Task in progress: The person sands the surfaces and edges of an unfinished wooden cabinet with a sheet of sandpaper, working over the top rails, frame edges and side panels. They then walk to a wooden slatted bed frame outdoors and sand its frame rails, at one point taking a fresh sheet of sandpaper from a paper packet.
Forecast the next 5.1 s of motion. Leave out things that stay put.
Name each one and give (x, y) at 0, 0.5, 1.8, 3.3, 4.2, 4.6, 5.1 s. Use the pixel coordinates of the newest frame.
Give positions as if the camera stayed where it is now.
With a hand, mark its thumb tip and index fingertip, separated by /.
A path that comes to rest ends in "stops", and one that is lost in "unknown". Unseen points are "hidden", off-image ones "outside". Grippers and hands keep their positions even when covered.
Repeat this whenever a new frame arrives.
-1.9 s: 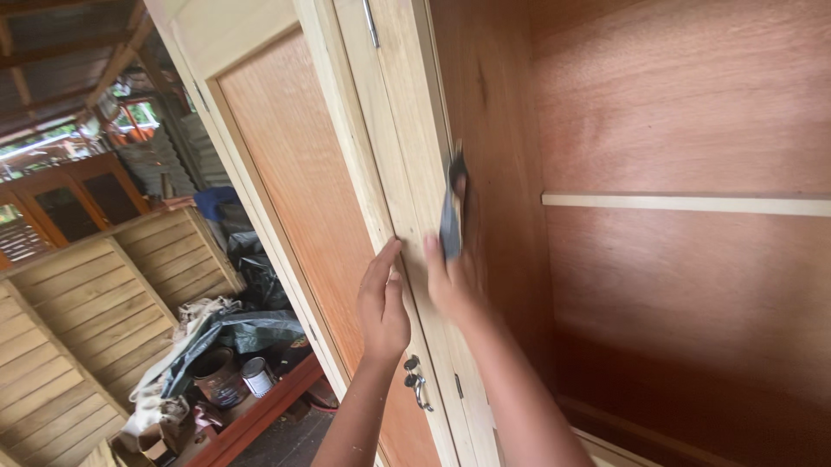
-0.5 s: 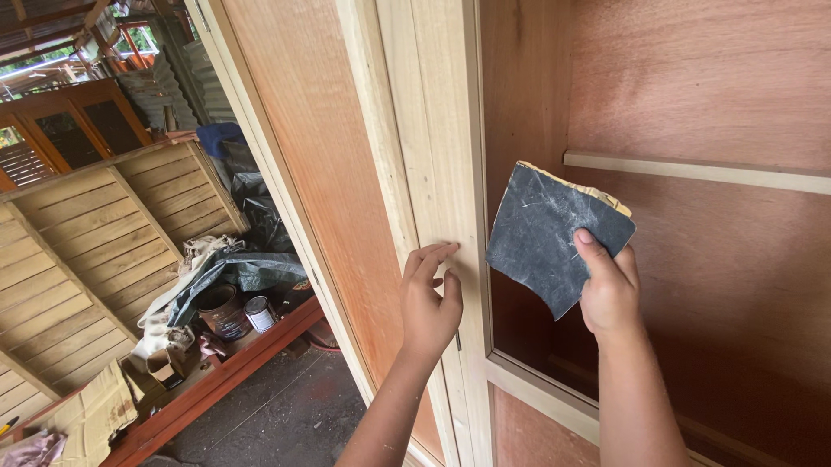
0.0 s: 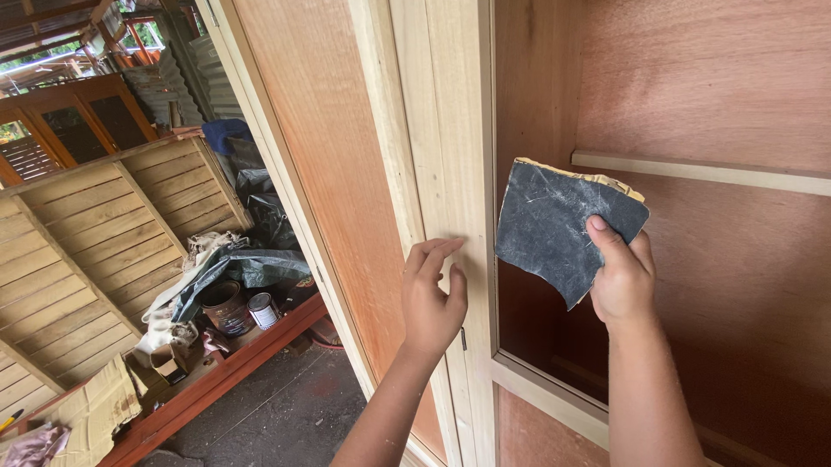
dark grey sandpaper sheet: (566, 228) (568, 229) (556, 233) (547, 274) (568, 289) (566, 289) (547, 259)
left hand: (455, 266)/(465, 240) (501, 223)/(493, 216) (472, 237)/(453, 200) (471, 253)/(462, 217) stops
right hand: (599, 223)/(591, 207) (607, 222)/(593, 202) (504, 250)/(522, 242) (511, 277)/(532, 263) (547, 336)/(559, 300) (591, 340)/(578, 293) (512, 275)/(537, 254)

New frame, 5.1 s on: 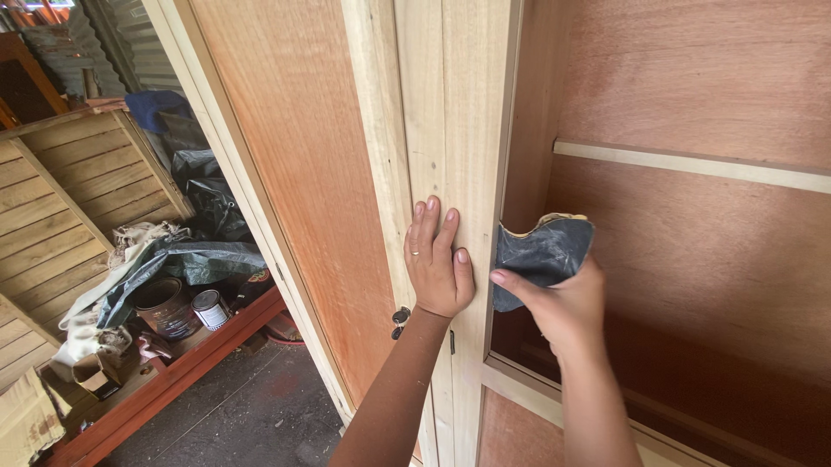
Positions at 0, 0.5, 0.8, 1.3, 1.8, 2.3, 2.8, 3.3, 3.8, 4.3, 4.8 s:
dark grey sandpaper sheet: (541, 257) (527, 265) (522, 286) (518, 303) (525, 283) (535, 275) (531, 291) (532, 287) (525, 289) stops
right hand: (505, 274)/(530, 251) (505, 264)/(514, 264) (502, 278)/(513, 271) (503, 282)/(509, 287) (512, 271)/(519, 269) (521, 261)/(526, 264) (515, 272)/(524, 277) (511, 268)/(523, 277) (506, 274)/(514, 283) (505, 277)/(511, 284) (504, 276)/(508, 278)

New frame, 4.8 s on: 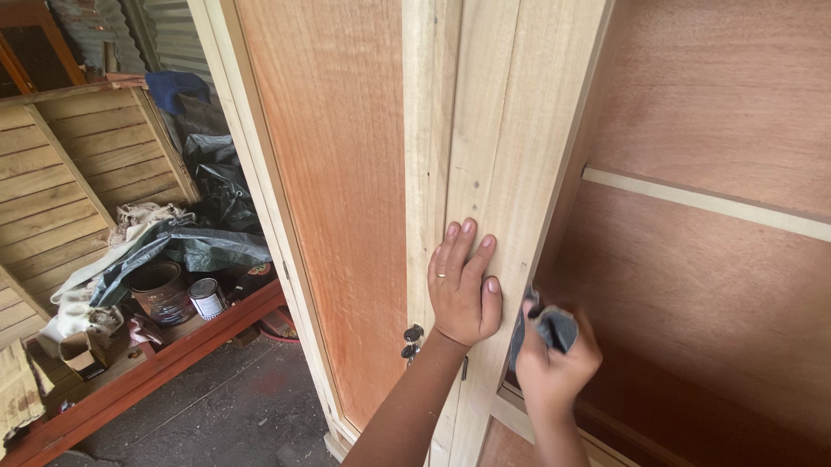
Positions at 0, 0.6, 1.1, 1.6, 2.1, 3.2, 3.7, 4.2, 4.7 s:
dark grey sandpaper sheet: (543, 327) (549, 319) (539, 335) (545, 326) (535, 345) (549, 341) (540, 370) (540, 365) (553, 326)
right hand: (527, 306)/(531, 310) (530, 306)/(538, 300) (529, 308)/(534, 295) (527, 306)/(532, 296) (524, 318)/(526, 310) (521, 324)/(528, 325) (522, 352)/(529, 353) (525, 334)/(534, 344) (527, 325)/(536, 341)

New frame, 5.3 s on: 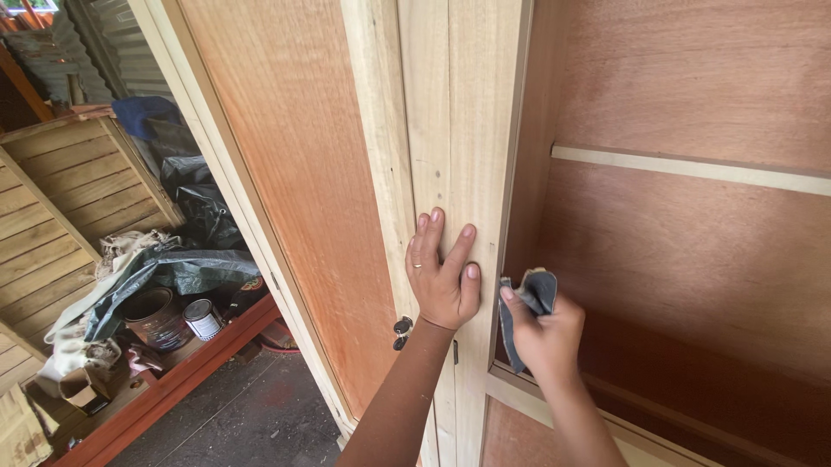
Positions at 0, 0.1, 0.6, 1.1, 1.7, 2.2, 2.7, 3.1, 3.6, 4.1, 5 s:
dark grey sandpaper sheet: (527, 304) (534, 261) (528, 288) (516, 315) (511, 312) (512, 343) (515, 344) (515, 349) (522, 355) (525, 352) (519, 376)
right hand: (508, 270)/(519, 277) (510, 264)/(520, 274) (508, 272)/(514, 278) (498, 282)/(508, 283) (493, 310)/(500, 311) (498, 326)/(503, 320) (499, 336)/(505, 332) (501, 341)/(507, 342) (505, 346)/(513, 349) (506, 345)/(515, 347) (509, 360)/(514, 360)

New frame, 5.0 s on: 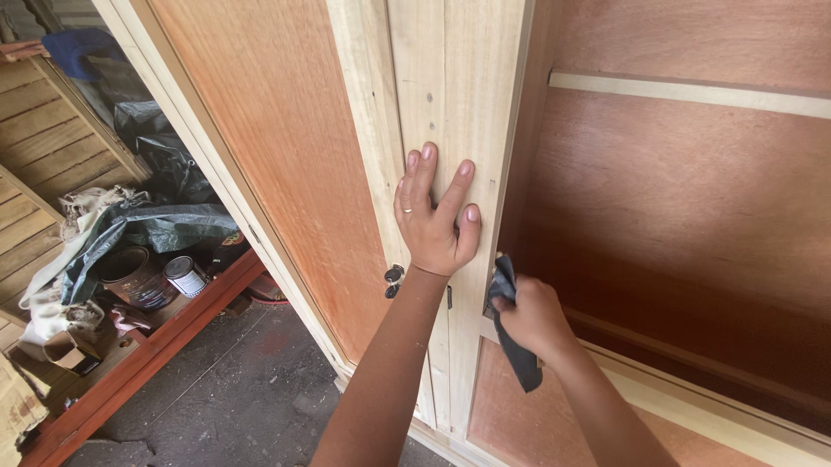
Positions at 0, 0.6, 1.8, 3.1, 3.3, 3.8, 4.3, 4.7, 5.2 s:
dark grey sandpaper sheet: (508, 311) (503, 308) (520, 249) (516, 208) (538, 62) (491, 243) (499, 273) (516, 241) (497, 227)
left hand: (470, 203)/(468, 165) (467, 202)/(464, 165) (469, 205)/(465, 167) (464, 197)/(458, 156) (464, 191)/(456, 150) (453, 190)/(444, 148) (433, 208)/(418, 166) (444, 266)/(401, 218) (400, 283)/(352, 252)
right hand: (498, 297)/(503, 297) (496, 279)/(501, 275) (505, 238)/(511, 240) (498, 184)/(506, 172) (522, 45)/(529, 37) (481, 224)/(488, 218) (482, 256)/(491, 254) (496, 229)/(514, 213) (471, 229)/(489, 226)

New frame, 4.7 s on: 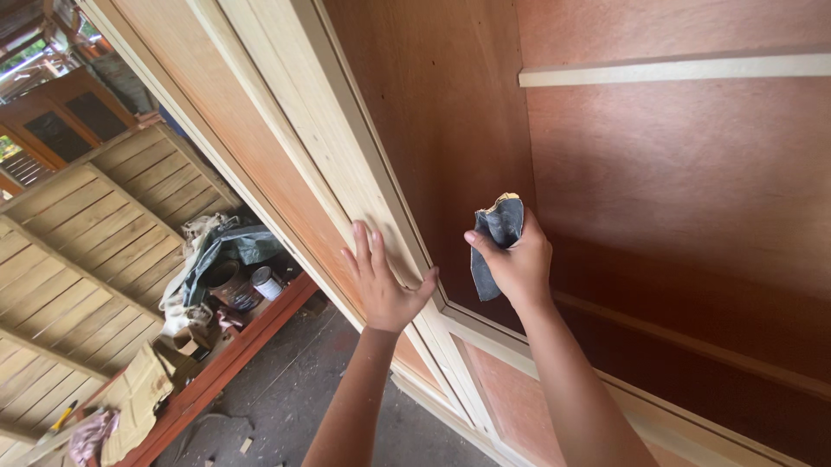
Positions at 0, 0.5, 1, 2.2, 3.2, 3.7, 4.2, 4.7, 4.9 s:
dark grey sandpaper sheet: (495, 240) (475, 228) (430, 238) (477, 248) (341, 143) (356, 111) (369, 156) (375, 196) (344, 123)
left hand: (433, 268)/(373, 227) (390, 285)/(342, 258) (366, 275)/(322, 251) (405, 247)/(391, 208) (363, 193)/(317, 138) (409, 150)/(367, 87) (421, 181)/(383, 121) (411, 220)/(387, 164) (391, 163)/(358, 101)
right hand: (472, 230)/(493, 213) (447, 232)/(467, 227) (415, 241)/(444, 205) (455, 258)/(491, 219) (419, 143)/(461, 106) (422, 150)/(441, 140) (429, 131)/(435, 131) (423, 126)/(437, 125) (416, 126)/(434, 127)

